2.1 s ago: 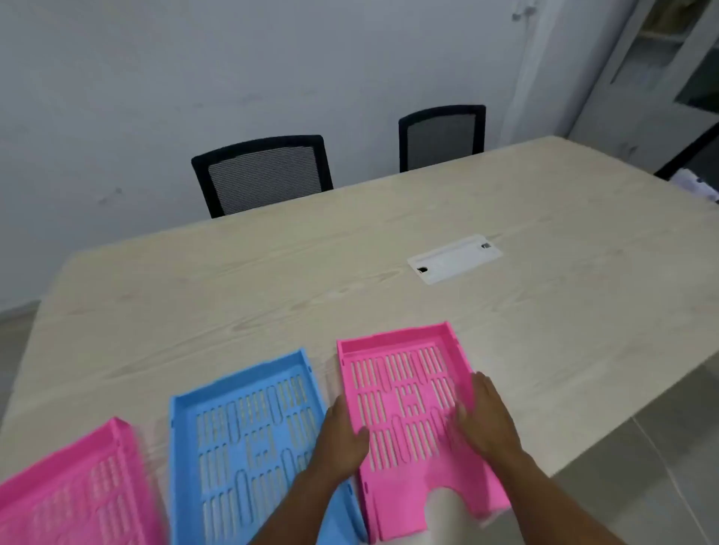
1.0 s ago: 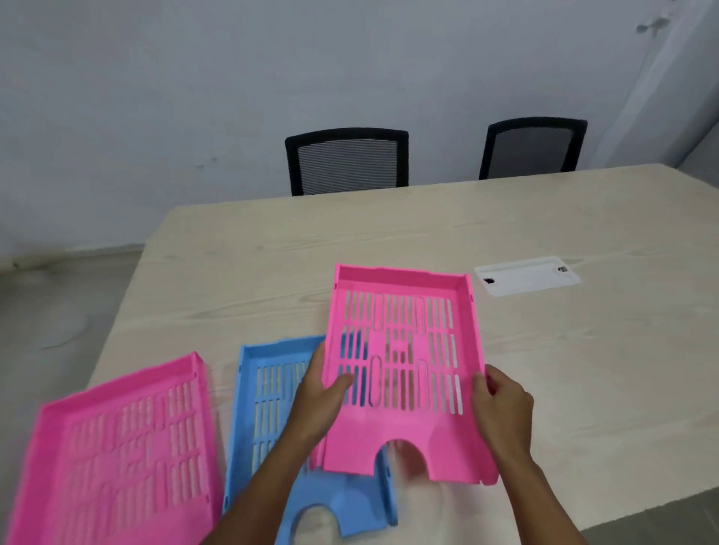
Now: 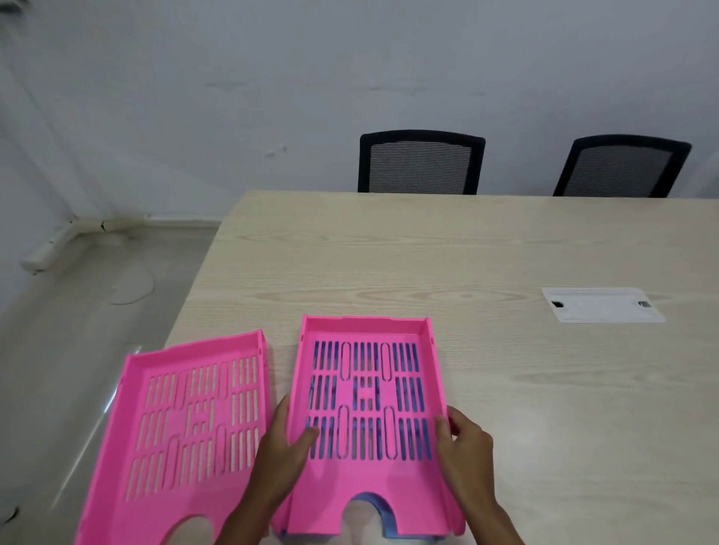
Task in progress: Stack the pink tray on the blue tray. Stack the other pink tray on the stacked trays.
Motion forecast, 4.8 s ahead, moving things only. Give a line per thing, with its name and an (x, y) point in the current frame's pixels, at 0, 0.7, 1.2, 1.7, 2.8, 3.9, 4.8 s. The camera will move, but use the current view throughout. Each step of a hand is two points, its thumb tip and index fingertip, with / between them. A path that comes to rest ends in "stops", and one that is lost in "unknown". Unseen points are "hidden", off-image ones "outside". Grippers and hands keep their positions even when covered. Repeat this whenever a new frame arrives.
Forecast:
pink plastic letter tray: (189, 438) (189, 438) (189, 438) (189, 438) (162, 394) (369, 394) (370, 390)
left hand: (318, 427)/(290, 390) (320, 421)/(294, 384) (284, 416)/(272, 382) (123, 453)/(130, 430) (81, 431)/(82, 396) (313, 414)/(300, 378) (314, 387)/(293, 370)
right hand: (444, 418)/(429, 428) (440, 406)/(426, 405) (404, 393)/(408, 366) (247, 409)/(255, 382) (242, 396)/(258, 360) (447, 405)/(430, 376) (448, 388)/(444, 376)

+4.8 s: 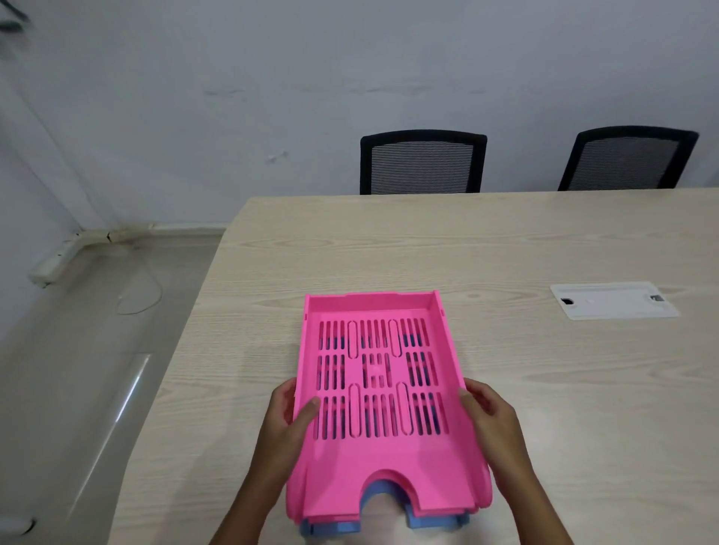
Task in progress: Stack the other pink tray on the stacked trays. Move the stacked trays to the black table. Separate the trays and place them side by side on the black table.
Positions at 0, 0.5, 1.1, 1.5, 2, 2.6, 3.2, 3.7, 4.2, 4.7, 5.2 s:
pink plastic letter tray: (381, 411) (373, 410) (237, 486) outside outside outside outside outside outside outside outside
blue plastic letter tray: (381, 427) (374, 426) (248, 498) outside outside outside outside outside outside outside outside
pink plastic letter tray: (380, 397) (372, 398) (231, 473) outside outside outside outside outside outside outside outside
left hand: (323, 396)/(301, 378) (311, 407)/(325, 405) outside/(164, 541) outside outside unknown
right hand: (459, 392)/(454, 380) (442, 392)/(425, 397) (302, 425)/(288, 435) outside outside outside outside outside outside outside outside

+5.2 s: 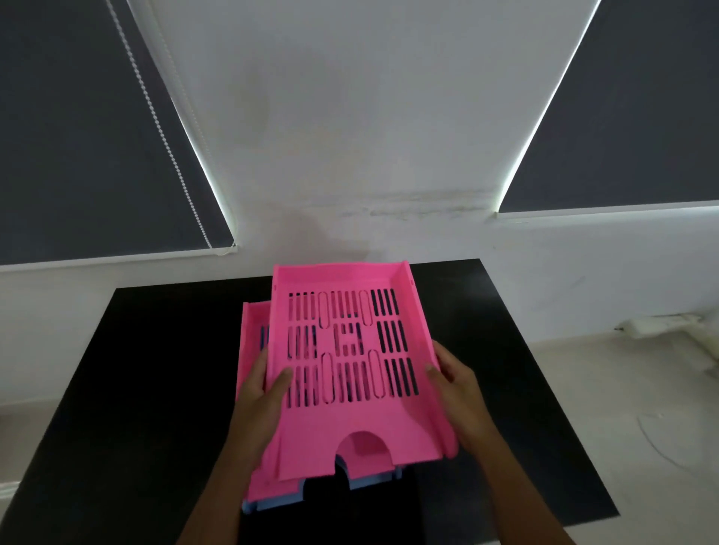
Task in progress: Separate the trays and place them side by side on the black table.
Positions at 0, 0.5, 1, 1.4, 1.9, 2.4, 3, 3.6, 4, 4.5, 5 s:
pink plastic letter tray: (309, 399) (309, 399) (309, 399) (309, 399) (309, 399) (309, 399) (313, 387) (190, 382) (130, 416) (136, 427) (141, 425)
pink plastic letter tray: (351, 362) (459, 348) (450, 373) (449, 378) (457, 375) (463, 371) stops
left hand: (292, 367)/(288, 342) (456, 338)/(415, 318) (442, 375)/(415, 356) (440, 381)/(412, 361) (437, 357)/(426, 328) (334, 354)/(321, 325) (251, 389)/(251, 363) (117, 392)/(123, 357) (50, 422)/(66, 397) (72, 434)/(86, 418) (164, 408)/(148, 380)
right hand: (423, 364)/(415, 339) (553, 341)/(541, 320) (537, 359)/(524, 345) (534, 367)/(522, 356) (523, 336)/(512, 326) (415, 350)/(417, 329) (378, 379)/(380, 354) (265, 369)/(264, 355) (209, 407)/(219, 378) (220, 421)/(233, 388) (266, 391)/(278, 361)

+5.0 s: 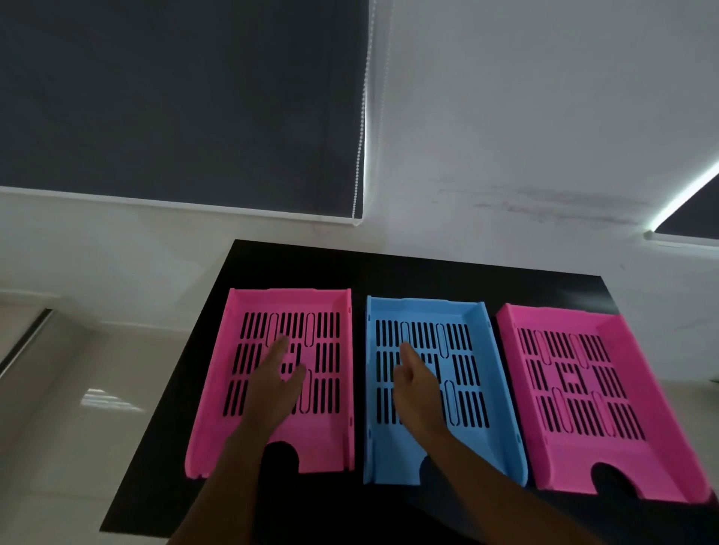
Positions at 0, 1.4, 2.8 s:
pink plastic letter tray: (283, 376) (309, 376) (331, 325)
blue plastic letter tray: (434, 384) (440, 388) (449, 346)
pink plastic letter tray: (584, 393) (570, 394) (566, 362)
left hand: (305, 365)/(288, 335) (385, 401)/(364, 362) (399, 350)/(382, 314)
right hand: (399, 370)/(408, 343) (511, 410)/(516, 387) (513, 369)/(512, 355)

